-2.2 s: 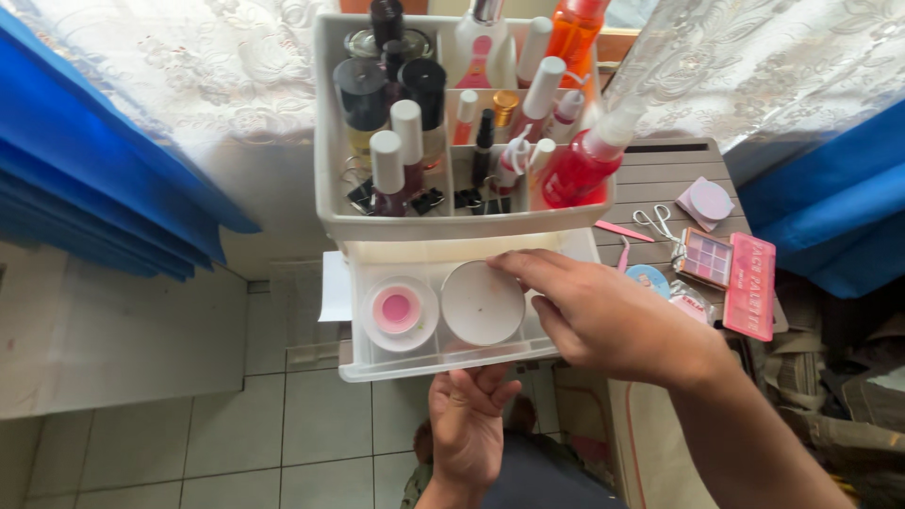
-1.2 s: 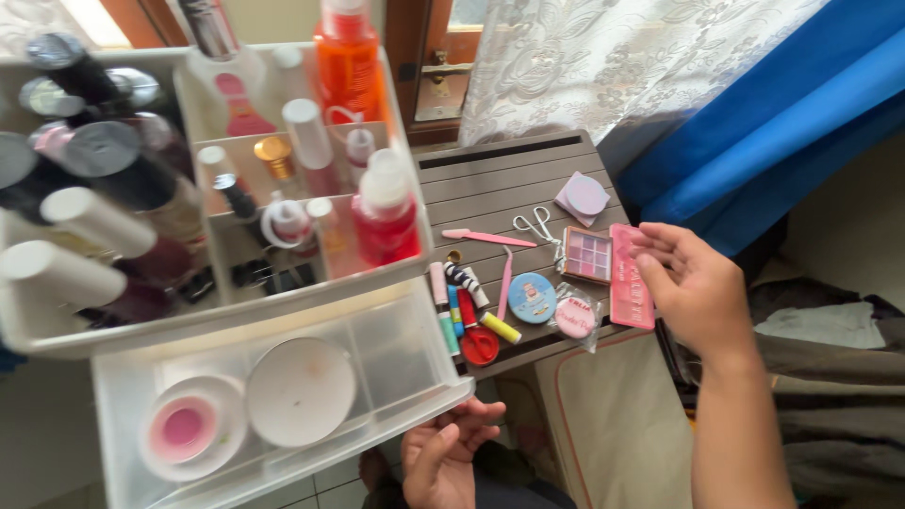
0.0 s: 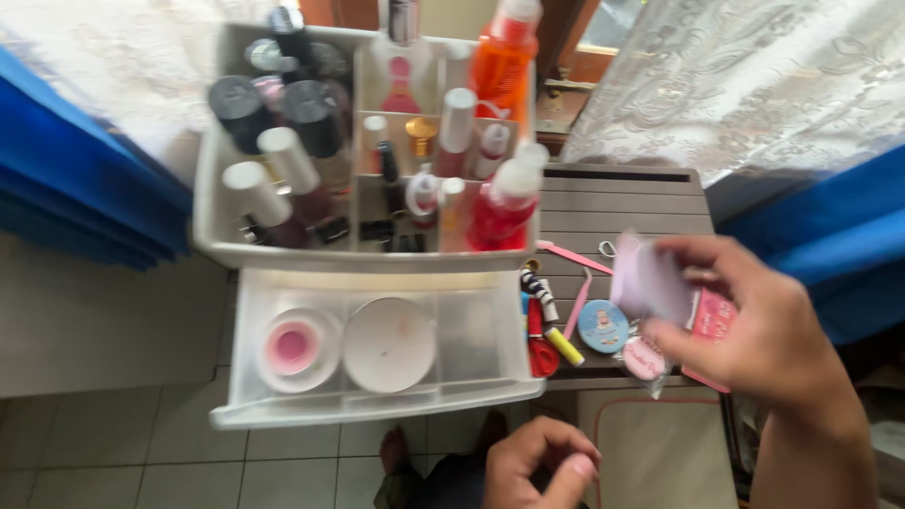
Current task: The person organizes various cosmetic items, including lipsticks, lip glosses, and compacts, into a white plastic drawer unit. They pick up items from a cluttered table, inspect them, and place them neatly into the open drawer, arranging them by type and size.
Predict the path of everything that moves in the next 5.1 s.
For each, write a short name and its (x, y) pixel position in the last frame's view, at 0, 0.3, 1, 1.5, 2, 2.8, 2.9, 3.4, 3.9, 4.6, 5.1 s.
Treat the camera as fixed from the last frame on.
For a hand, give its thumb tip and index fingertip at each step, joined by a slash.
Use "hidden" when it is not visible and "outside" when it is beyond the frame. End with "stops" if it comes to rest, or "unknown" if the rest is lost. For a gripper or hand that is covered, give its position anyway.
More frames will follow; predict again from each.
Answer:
round lilac compact on square lilac case: (651, 281) (484, 361) (399, 334) (420, 326) (493, 319) (469, 320) (465, 320) (447, 331) (422, 344) (402, 346) (402, 346)
round white compact: (389, 345) (389, 345) (389, 345) (389, 345) (411, 331) (411, 307) (403, 296) (384, 291) (318, 284) stops
left hand: (582, 459)/(585, 456) outside/(525, 498) (370, 482)/(345, 486) (387, 416)/(367, 365) (421, 415)/(388, 387) (408, 347)/(371, 302) (389, 339)/(362, 308) (353, 326)/(344, 320) (287, 321)/(281, 312) (267, 359)/(212, 298) (311, 393)/(221, 302)
right hand: (648, 330)/(668, 248) (501, 416)/(488, 319) (419, 393)/(401, 310) (431, 383)/(430, 283) (497, 368)/(514, 288) (464, 362)/(492, 307) (461, 363)/(490, 306) (447, 377)/(455, 292) (445, 384)/(412, 301) (434, 342)/(411, 261) (407, 356)/(385, 264)

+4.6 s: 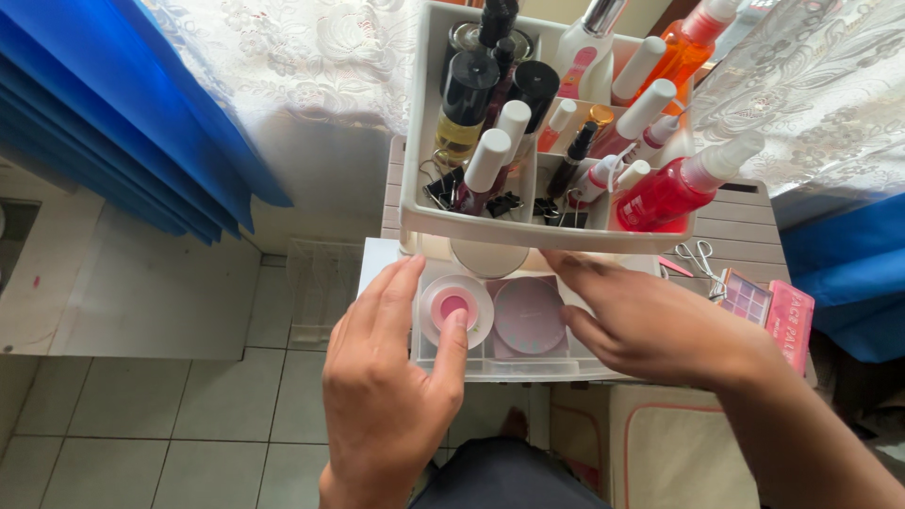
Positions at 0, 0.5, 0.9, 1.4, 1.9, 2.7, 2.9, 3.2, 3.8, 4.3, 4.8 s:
pink eyebrow razor: (674, 266) (674, 266) (674, 266) (674, 266) (674, 266) (674, 266) (674, 266) (674, 266) (674, 266) (674, 266) (684, 244)
left hand: (454, 316)/(413, 258) (486, 350)/(414, 263) (489, 387)/(423, 269) (496, 389)/(439, 284) (731, 482)/(719, 465) (677, 399)/(673, 386) (673, 398)/(669, 385) (668, 400)/(662, 386) (651, 400)/(646, 383) (676, 387)/(670, 374) (697, 379)/(691, 366)
right hand: (570, 315)/(544, 241) (549, 326)/(524, 242) (541, 344)/(525, 272) (551, 341)/(546, 271) (696, 448)/(694, 407) (685, 334)/(700, 285) (682, 329)/(699, 281) (673, 329)/(690, 283) (690, 318)/(707, 285) (766, 304)/(769, 294) (709, 272)/(709, 273)

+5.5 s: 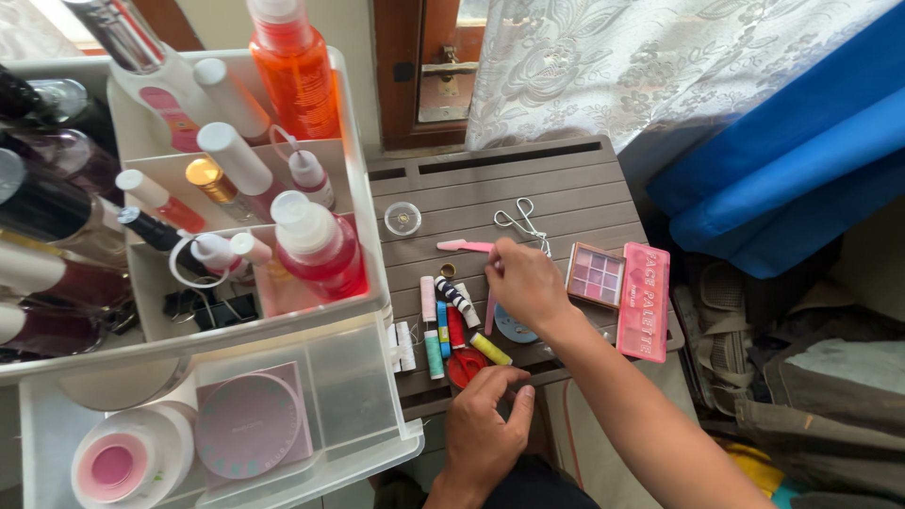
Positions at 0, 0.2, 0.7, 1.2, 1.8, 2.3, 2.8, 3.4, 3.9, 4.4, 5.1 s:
small clear round jar: (403, 218) (403, 218) (403, 218) (403, 218) (403, 218) (394, 256) (376, 334) (140, 443) (150, 436) (171, 432) (172, 438)
left hand: (528, 390)/(524, 375) (532, 393)/(529, 377) (541, 399)/(537, 385) (526, 415)/(522, 401) (509, 421)/(505, 406) (473, 427)/(469, 413) (424, 458)/(421, 437) (365, 485)/(366, 465) (355, 486)/(356, 466) (277, 497)/outside outside
right hand: (488, 266)/(495, 261) (498, 256)/(505, 251) (607, 308)/(611, 245) (591, 297)/(597, 237) (494, 290)/(492, 255) (390, 267)/(387, 239) (349, 391)/(358, 319) outside/(67, 460) (132, 508)/(97, 460) (150, 495)/(112, 436) (148, 497)/(109, 426)

